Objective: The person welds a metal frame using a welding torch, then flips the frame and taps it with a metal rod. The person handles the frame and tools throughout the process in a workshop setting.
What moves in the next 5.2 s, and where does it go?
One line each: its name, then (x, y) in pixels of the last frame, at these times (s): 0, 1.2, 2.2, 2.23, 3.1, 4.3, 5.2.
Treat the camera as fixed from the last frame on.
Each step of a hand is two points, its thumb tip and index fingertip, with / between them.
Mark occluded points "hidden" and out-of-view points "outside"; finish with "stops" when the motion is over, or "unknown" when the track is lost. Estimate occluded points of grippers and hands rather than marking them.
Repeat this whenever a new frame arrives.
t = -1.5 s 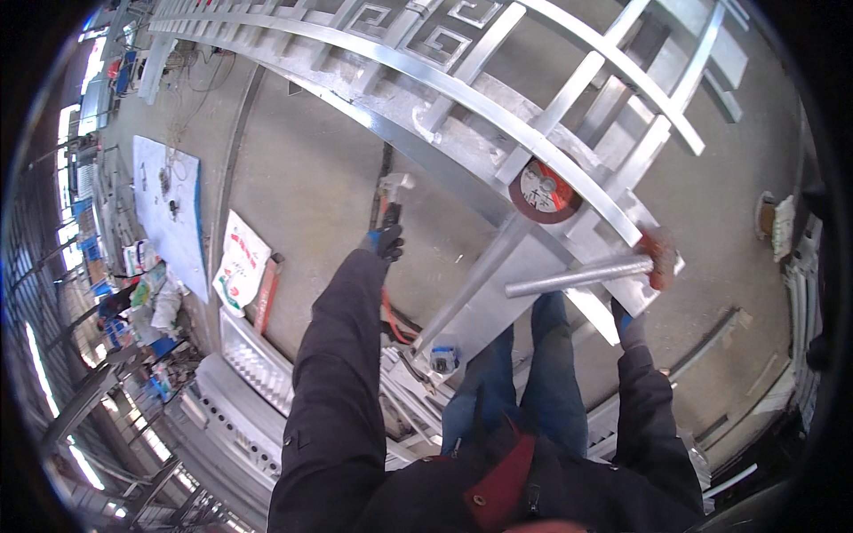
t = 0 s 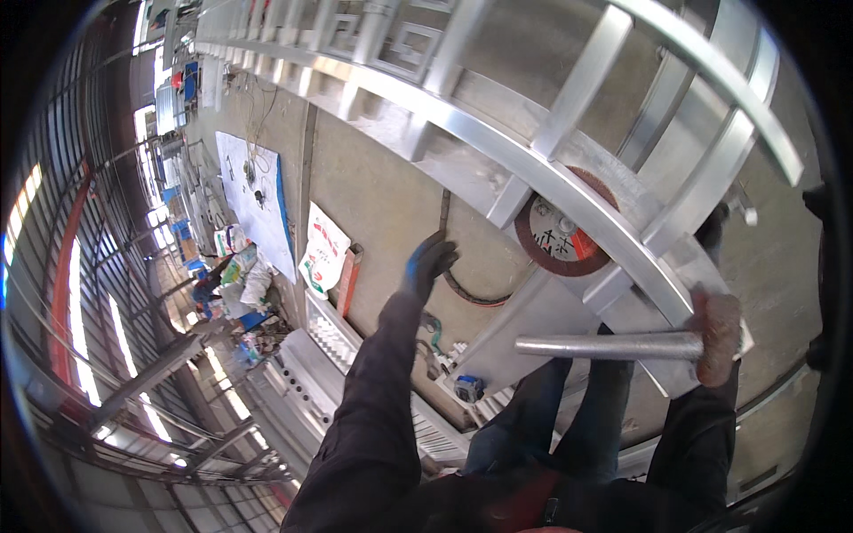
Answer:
left hand: (440, 249)/(446, 237) (518, 510)/(540, 471) unknown

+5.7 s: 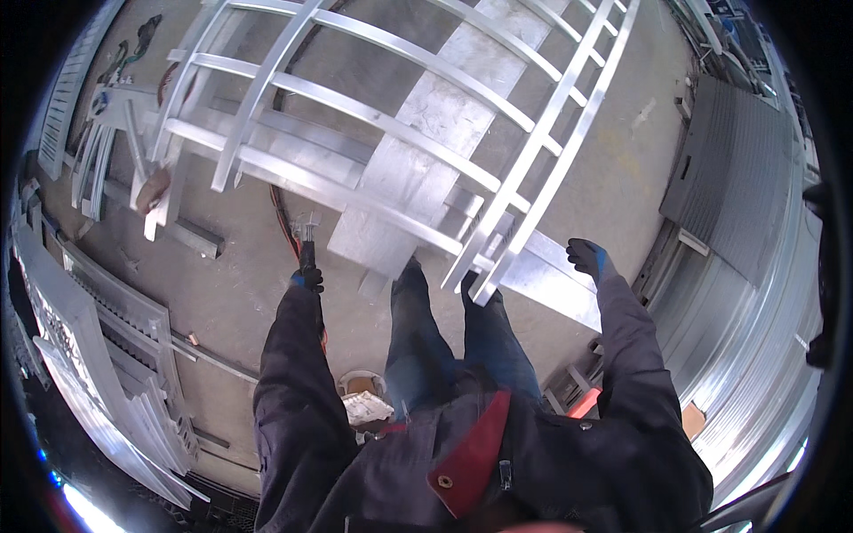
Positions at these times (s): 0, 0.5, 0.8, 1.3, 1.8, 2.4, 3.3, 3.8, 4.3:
welding torch with cable: (308, 243) hidden hidden hidden (540, 115) (665, 342) (533, 308) (542, 296) (550, 302)
left hand: (319, 266)/(319, 268) (354, 218)/(352, 221) (355, 214)/(354, 217) (351, 212)/(350, 213) (315, 265)/(313, 261) (402, 322)/(400, 316) (432, 356)/(419, 343) (422, 377)/(412, 364) (431, 393)/(417, 356)
right hand: (574, 242)/(569, 241) (493, 172)/(496, 169) (467, 161)/(472, 156) (467, 146)/(473, 142) (552, 119)/(548, 120) (668, 330)/(658, 326) (545, 304)/(543, 301) (551, 295)/(548, 294) (563, 304)/(555, 308)

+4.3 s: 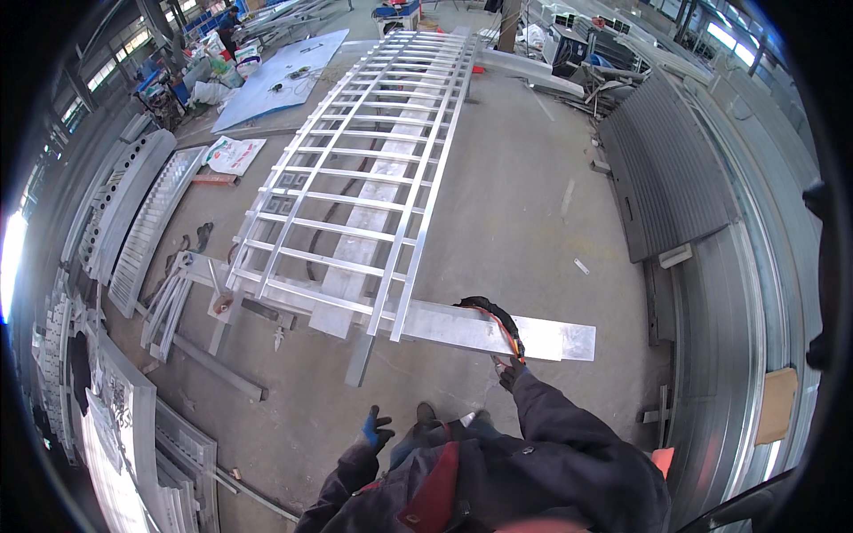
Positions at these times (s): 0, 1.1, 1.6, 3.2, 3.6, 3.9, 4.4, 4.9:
left hand: (389, 434)/(376, 407) (604, 403)/(606, 390) (645, 360)/(646, 334) (596, 167)/(589, 171) (534, 124)/(529, 130) (498, 115)/(494, 120) (464, 146)/(463, 140) (453, 135)/(454, 127)
right hand: (514, 359)/(508, 366) (630, 401)/(627, 395) (654, 383)/(650, 378) (627, 221)/(625, 220) (572, 162)/(572, 166) (571, 154)/(572, 157) (473, 90)/(473, 92) (456, 92)/(448, 92)

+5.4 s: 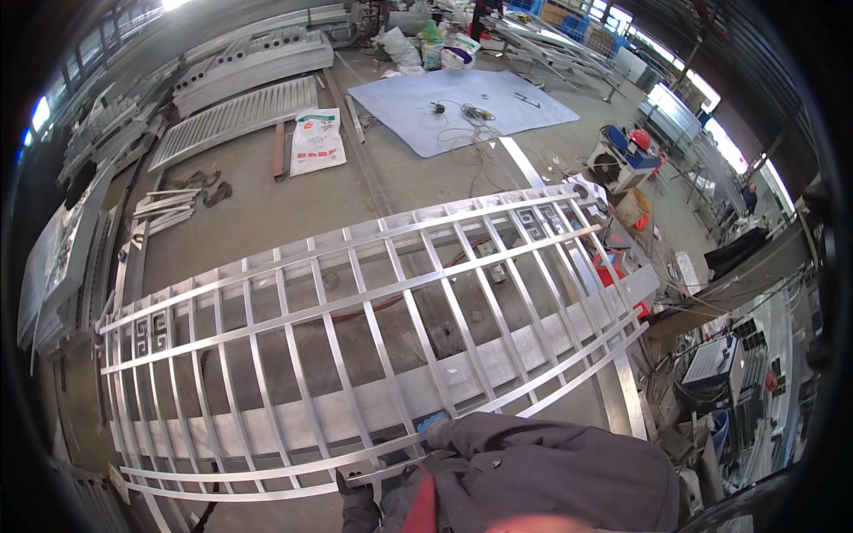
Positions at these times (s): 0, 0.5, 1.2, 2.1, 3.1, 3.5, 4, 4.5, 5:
aluminum railing frame: (373, 340) (340, 346) (339, 350) (307, 365) (342, 355) (316, 362) (261, 386) (273, 371) (251, 371)
left hand: (339, 472)/(349, 463) (342, 469)/(352, 462) (347, 463)/(356, 458) (357, 470)/(365, 464) (339, 474)/(347, 466) (297, 494)/(304, 487) (263, 511)/(268, 506) (218, 495)/(229, 487) (217, 484)/(229, 479)
right hand: (428, 438)/(426, 433) (431, 441)/(429, 434) (417, 435)/(417, 428) (394, 453)/(396, 438) (393, 461)/(397, 452) (365, 471)/(370, 459) (297, 484)/(300, 468) (254, 483)/(253, 472) (255, 480)/(261, 478)

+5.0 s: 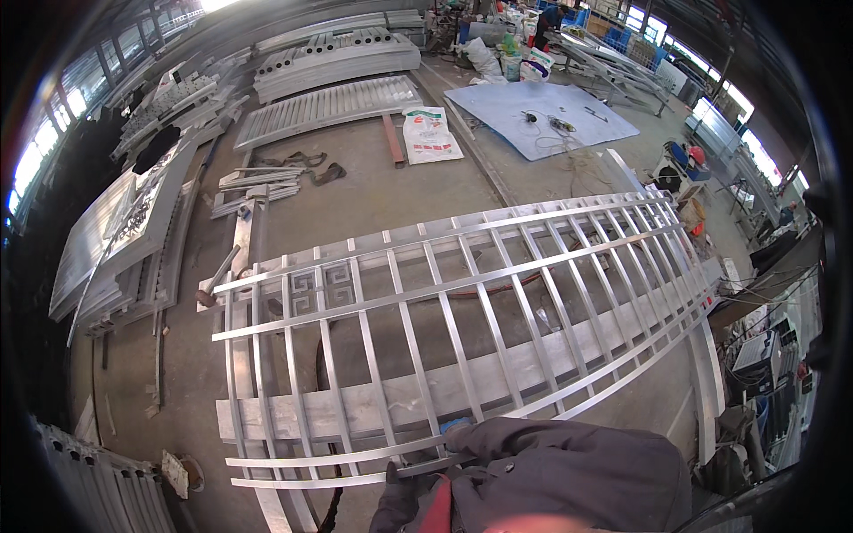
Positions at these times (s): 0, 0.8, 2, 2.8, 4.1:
aluminum railing frame: (453, 326) (424, 354) (486, 333) (532, 329) (639, 289)
left hand: (387, 461)/(401, 453) (396, 464)/(408, 456) (384, 463)/(392, 459) (399, 469)/(404, 468) (656, 379)/(658, 375)
right hand: (447, 445)/(451, 441) (455, 427)/(451, 414) (449, 417)/(448, 411) (581, 473)/(586, 466) (685, 393)/(682, 392)

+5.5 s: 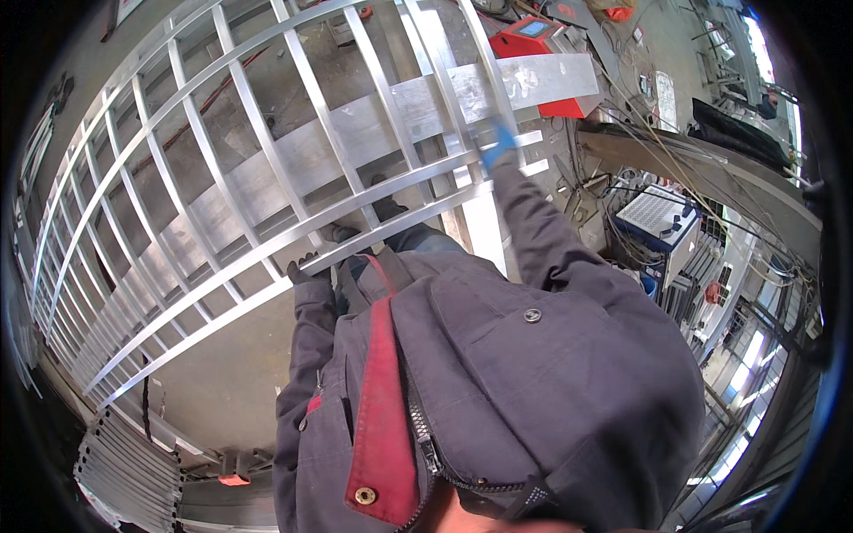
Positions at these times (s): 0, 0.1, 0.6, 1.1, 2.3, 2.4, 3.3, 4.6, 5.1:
aluminum railing frame: (220, 167) (217, 160) (229, 176) (205, 206) (147, 224) (165, 169) stops
left hand: (288, 262)/(300, 260) (288, 264)/(299, 262) (292, 269)/(297, 269) (299, 264)/(305, 262) (302, 263)/(313, 263) (291, 278)/(303, 276) (221, 394)/(223, 388) (145, 407)/(149, 400) (85, 388)/(84, 384)
right hand: (474, 137)/(484, 126) (540, 121)/(547, 126) (530, 113)/(540, 120) (538, 113)/(548, 115) (349, 190)/(341, 165) (337, 202)/(328, 177) (158, 316)/(144, 297) (100, 338)/(99, 324) (100, 345)/(95, 330)

